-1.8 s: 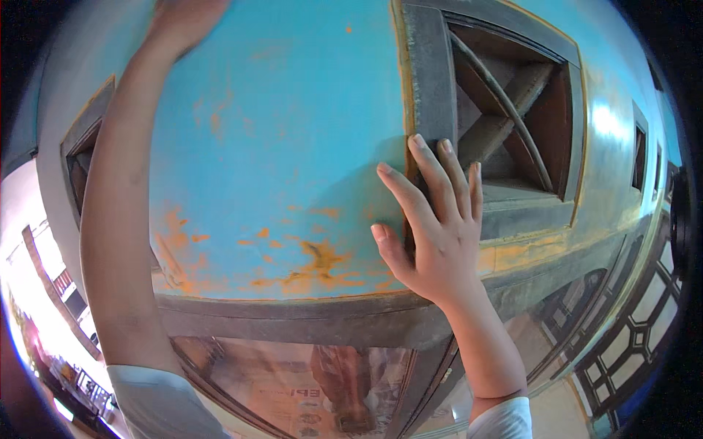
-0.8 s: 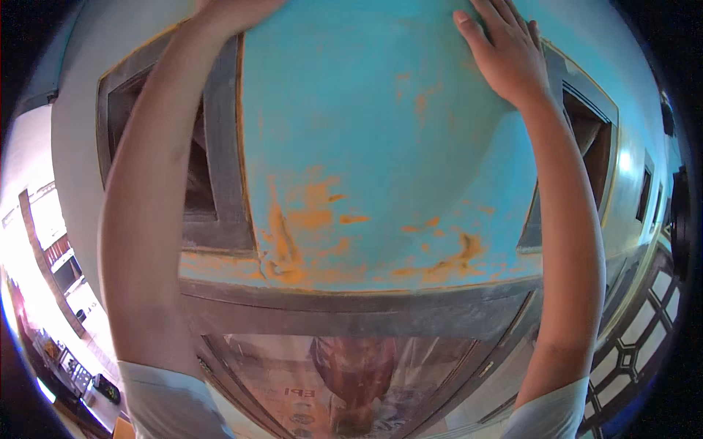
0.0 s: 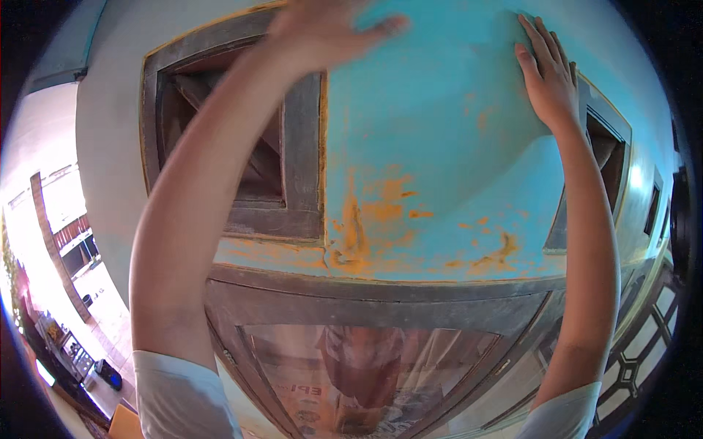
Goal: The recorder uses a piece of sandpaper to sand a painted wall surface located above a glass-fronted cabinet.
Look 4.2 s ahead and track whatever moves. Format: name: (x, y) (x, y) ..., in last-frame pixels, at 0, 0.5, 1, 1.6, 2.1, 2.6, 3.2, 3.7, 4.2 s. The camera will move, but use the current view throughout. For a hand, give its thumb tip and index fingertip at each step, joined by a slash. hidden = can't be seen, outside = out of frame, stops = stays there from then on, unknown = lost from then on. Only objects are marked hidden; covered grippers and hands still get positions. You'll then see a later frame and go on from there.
olive-yellow piece of sandpaper: hidden hidden (369, 45) (372, 235) (266, 239) (267, 276) (260, 270) (259, 273) (244, 272)

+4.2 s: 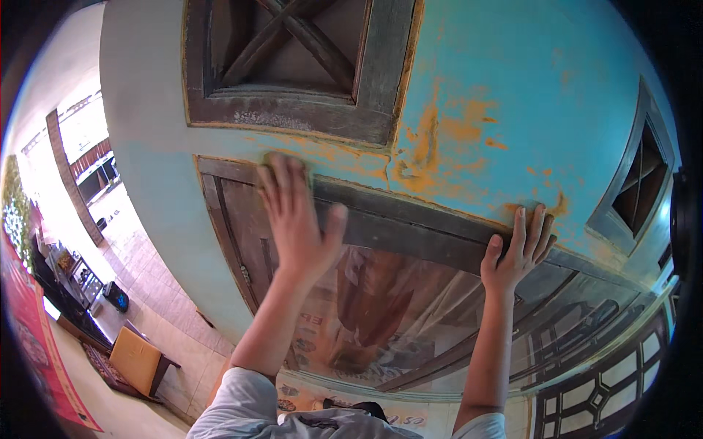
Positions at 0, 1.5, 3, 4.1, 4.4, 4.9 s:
olive-yellow piece of sandpaper: (285, 178) (329, 166) (460, 152) (451, 132) (463, 119) (438, 173)
left hand: (337, 203)/(288, 159) (388, 217)/(359, 159) (377, 221)/(389, 192) (373, 208)/(380, 174) (371, 206)/(377, 170) (369, 205)/(377, 169)
right hand: (498, 235)/(521, 205) (497, 237)/(515, 210) (439, 205)/(429, 154) (428, 201)/(415, 136) (427, 211)/(420, 138) (413, 242)/(403, 182)

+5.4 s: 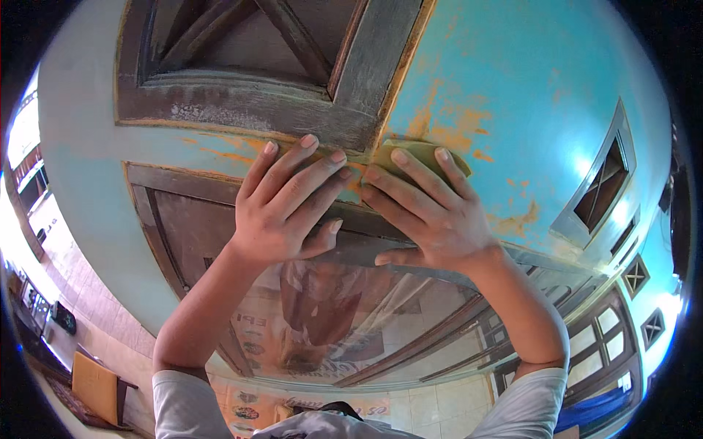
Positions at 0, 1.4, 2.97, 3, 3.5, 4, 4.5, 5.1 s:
olive-yellow piece of sandpaper: (420, 168) (397, 185) (448, 235) (453, 238) (460, 236) (507, 255) (491, 252) (504, 248)
left hand: (333, 215)/(341, 173) (320, 209)/(335, 169) (309, 205)/(318, 166) (307, 206)/(316, 167) (326, 222)/(339, 184) (362, 251)/(369, 215) (434, 256)/(448, 223) (474, 234)/(492, 207)
right hand: (378, 246)/(373, 180) (370, 250)/(366, 190) (389, 258)/(419, 218) (399, 256)/(430, 218) (394, 261)/(432, 217) (458, 257)/(492, 234) (467, 263)/(489, 240) (480, 265)/(501, 239)

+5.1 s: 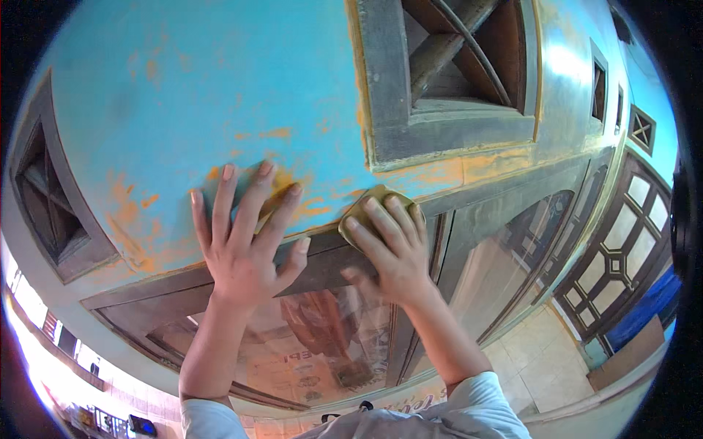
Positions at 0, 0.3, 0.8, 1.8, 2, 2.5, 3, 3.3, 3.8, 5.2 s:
olive-yellow piece of sandpaper: (380, 216) (408, 198) (476, 186) (446, 184) (462, 181) (366, 216) (337, 82) (298, 42) outside hidden
left hand: (296, 233)/(295, 192) (291, 235)/(285, 192) (296, 235)/(288, 194) (294, 235)/(289, 195) (295, 236)/(292, 196) (251, 184)/(249, 127) (155, 84)/(153, 29) (153, 81)/(150, 27) (154, 10)/outside unknown
right hand: (355, 254)/(365, 209) (385, 238)/(403, 194) (424, 215)/(449, 179) (395, 224)/(420, 179) (403, 219)/(433, 175) (344, 252)/(347, 200) (295, 171)/(273, 105) (264, 147)/(234, 84) (231, 45)/outside unknown

